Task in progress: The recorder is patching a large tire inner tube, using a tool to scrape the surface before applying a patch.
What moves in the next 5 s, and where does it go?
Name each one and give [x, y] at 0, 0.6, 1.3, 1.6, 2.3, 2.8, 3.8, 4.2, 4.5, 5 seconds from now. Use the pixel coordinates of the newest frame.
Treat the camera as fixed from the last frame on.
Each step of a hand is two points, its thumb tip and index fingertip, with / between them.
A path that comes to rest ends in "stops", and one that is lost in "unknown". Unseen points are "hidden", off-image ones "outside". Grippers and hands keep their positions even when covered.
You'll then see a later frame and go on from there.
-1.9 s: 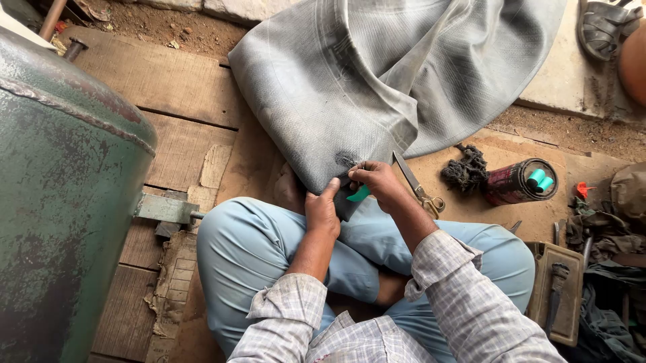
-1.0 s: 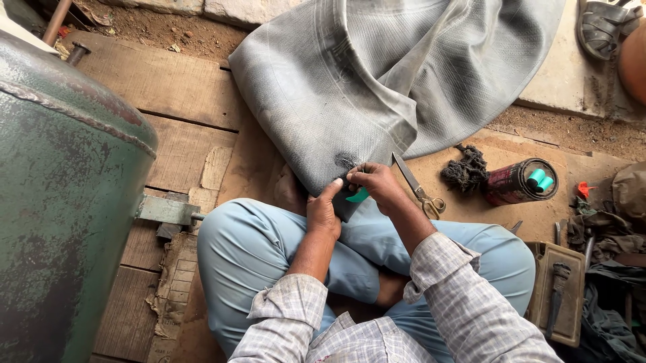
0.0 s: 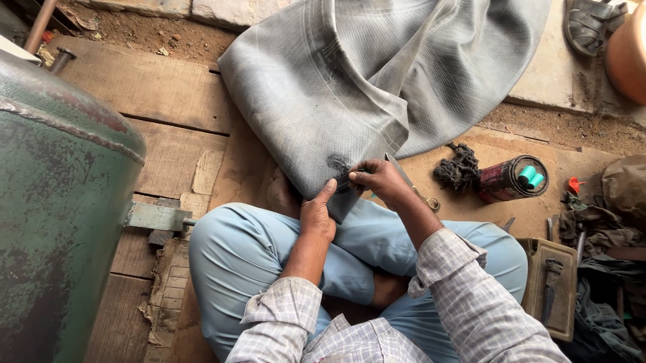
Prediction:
rubber patch strip with green backing: [355, 186] [355, 185] [354, 196] [357, 182] [356, 176] [356, 176] [364, 174] stops
left hand: [333, 183]/[324, 174] [331, 181]/[327, 175] [336, 185]/[325, 176] [336, 184]/[326, 176] [336, 183]/[328, 173] [334, 184]/[338, 177] [338, 189]/[338, 182] stops
right hand: [353, 175]/[351, 174] [353, 172]/[351, 174] [345, 196]/[349, 189] [349, 182]/[351, 180] [346, 177]/[354, 176] [346, 178]/[356, 176] [358, 176]/[360, 174] [351, 176]/[351, 168] stops

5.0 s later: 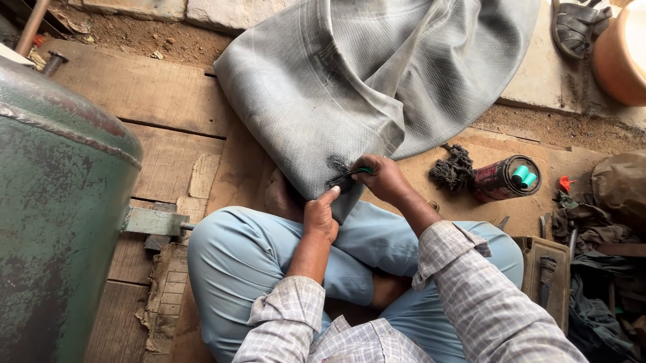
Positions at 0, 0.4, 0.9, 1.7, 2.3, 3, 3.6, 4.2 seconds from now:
rubber patch strip with green backing: [361, 170] [358, 169] [361, 167] [354, 169] [349, 164] [369, 158] [358, 164] [358, 159]
large brass-handled scissors: [425, 202] [425, 202] [425, 202] [425, 202] [425, 202] [425, 202] [414, 180] [368, 152]
left hand: [336, 187]/[340, 184] [336, 188]/[340, 184] [336, 187]/[341, 182] [329, 189]/[301, 180] [349, 176]/[345, 163] [355, 167]/[350, 165] [353, 157]/[352, 156] [345, 156]/[352, 153]
right hand: [354, 178]/[354, 171] [348, 175]/[353, 169] [351, 173]/[354, 167] [355, 174]/[355, 169] [356, 168]/[359, 165] [412, 162]/[416, 156] [422, 198]/[427, 195] [410, 163]/[395, 173]

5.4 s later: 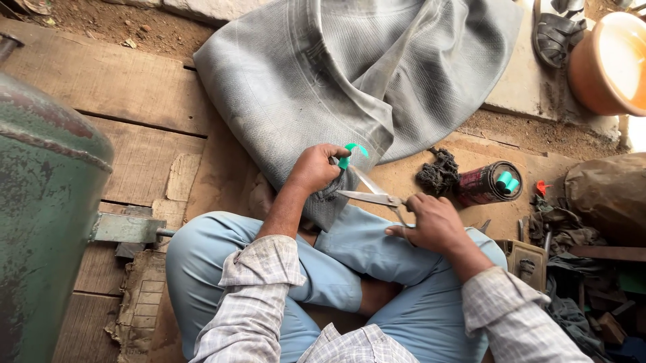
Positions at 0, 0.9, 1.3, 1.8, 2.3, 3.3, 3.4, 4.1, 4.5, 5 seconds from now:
large gray rubber inner tube: [352, 89] [352, 89] [352, 89] [352, 89] [352, 89] [352, 89] [352, 89] [352, 89] [352, 89] [368, 85]
rubber patch strip with green backing: [349, 154] [346, 156] [345, 153] [299, 115] [353, 157] [524, 289] [519, 279] [564, 273] [549, 274] hidden
large brass-handled scissors: [386, 200] [359, 188] [359, 185] [375, 156] [381, 151] [381, 151] [381, 151] [381, 151] [381, 151] [377, 155]
olive metal box with hinged lid: [524, 268] [524, 268] [524, 268] [524, 268] [524, 268] [519, 262] [524, 265] [546, 274] [551, 279] [524, 285]
dark flat scraper blade: [526, 271] [526, 271] [526, 271] [526, 271] [526, 271] [526, 271] [523, 258] [460, 219] stops
left hand: [338, 169]/[347, 154] [334, 169]/[344, 156] [336, 164]/[343, 151] [310, 135]/[305, 122] [354, 176]/[358, 163] [302, 172]/[300, 161] [302, 173]/[300, 163] [299, 167]/[296, 159] [293, 171]/[276, 177] [302, 181]/[300, 170]
right hand: [387, 234]/[409, 208] [356, 215]/[376, 193] [365, 205]/[385, 191] [375, 183]/[392, 167] [364, 185]/[362, 167] [519, 270]/[532, 275] [508, 267]/[521, 272] [569, 265]/[571, 258] [602, 247]/[604, 244] [376, 170]/[385, 148]

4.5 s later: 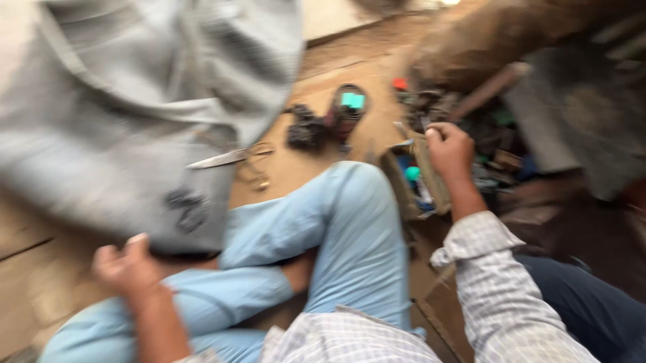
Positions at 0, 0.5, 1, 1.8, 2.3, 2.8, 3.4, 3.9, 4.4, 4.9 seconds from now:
large gray rubber inner tube: [156, 106] [158, 112] [145, 122] [144, 125] [145, 126] [144, 123] stops
large brass-handled scissors: [239, 156] [228, 164] [240, 158] [246, 191] [248, 195] [247, 196] [245, 197] [254, 197] [252, 206] [252, 217]
olive metal box with hinged lid: [416, 177] [407, 194] stops
left hand: [141, 237]/[126, 254] [141, 246]/[148, 231] [111, 257]/[137, 224] [112, 260]/[140, 225] [112, 259]/[141, 224] [111, 259]/[144, 224] [112, 260]/[142, 224] [115, 257]/[143, 225] [119, 255]/[151, 222] [121, 255]/[148, 220]
right hand: [430, 130]/[431, 125] [226, 181]/[221, 157] [215, 171]/[218, 160] [205, 216]/[221, 204] [203, 215]/[220, 205] [194, 215]/[217, 210] [186, 215]/[215, 212] [196, 206]/[223, 216] [195, 218]/[219, 220] [198, 232]/[217, 232]

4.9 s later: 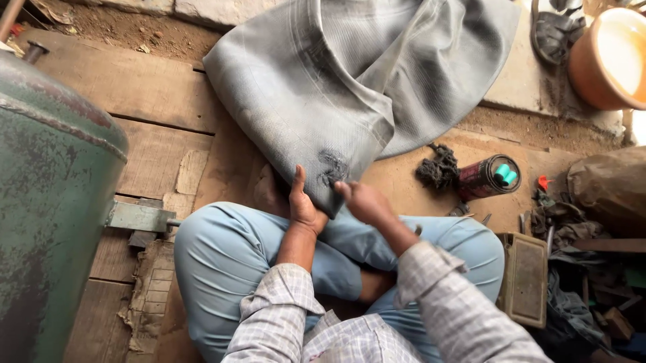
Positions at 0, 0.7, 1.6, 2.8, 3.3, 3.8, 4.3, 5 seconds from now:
large brass-handled scissors: [373, 205] [362, 207] [357, 211] [356, 211] [380, 202] [390, 196] [380, 193] [374, 221]
left hand: [298, 169]/[317, 157] [300, 172]/[314, 166] [302, 176]/[314, 170] [299, 175]/[313, 171] [294, 174]/[307, 167] [289, 173]/[299, 161] [289, 171]/[305, 158] [287, 168]/[299, 162]
right hand: [339, 189]/[346, 198] [328, 190]/[339, 196] [327, 197]/[339, 199] [323, 194]/[336, 197] [346, 181]/[351, 184] [355, 177]/[360, 171] [343, 178]/[350, 180] [362, 181]/[363, 175]

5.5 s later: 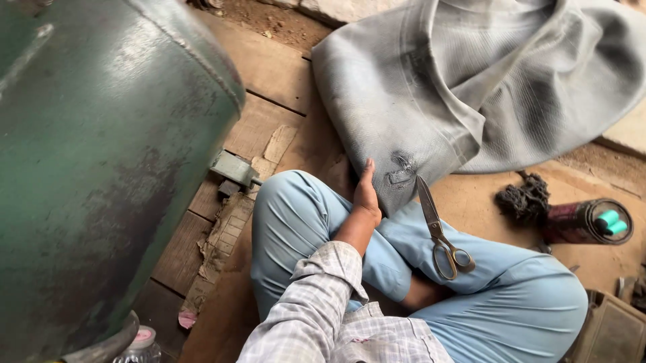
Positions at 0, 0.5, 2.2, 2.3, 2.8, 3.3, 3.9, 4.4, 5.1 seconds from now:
large gray rubber inner tube: [454, 93] [463, 86] [474, 92] [474, 93] [467, 100] [465, 105] [475, 105] stops
large brass-handled scissors: [438, 234] [438, 234] [438, 234] [438, 234] [438, 234] [438, 229] [450, 224] [452, 225] [472, 199]
left hand: [365, 159]/[373, 160] [370, 161]/[381, 161] [371, 162]/[379, 163] [371, 160]/[378, 163] [370, 167]/[377, 166] [369, 169]/[376, 164] [380, 167]/[395, 162] [379, 167]/[391, 162] [377, 167]/[390, 163]

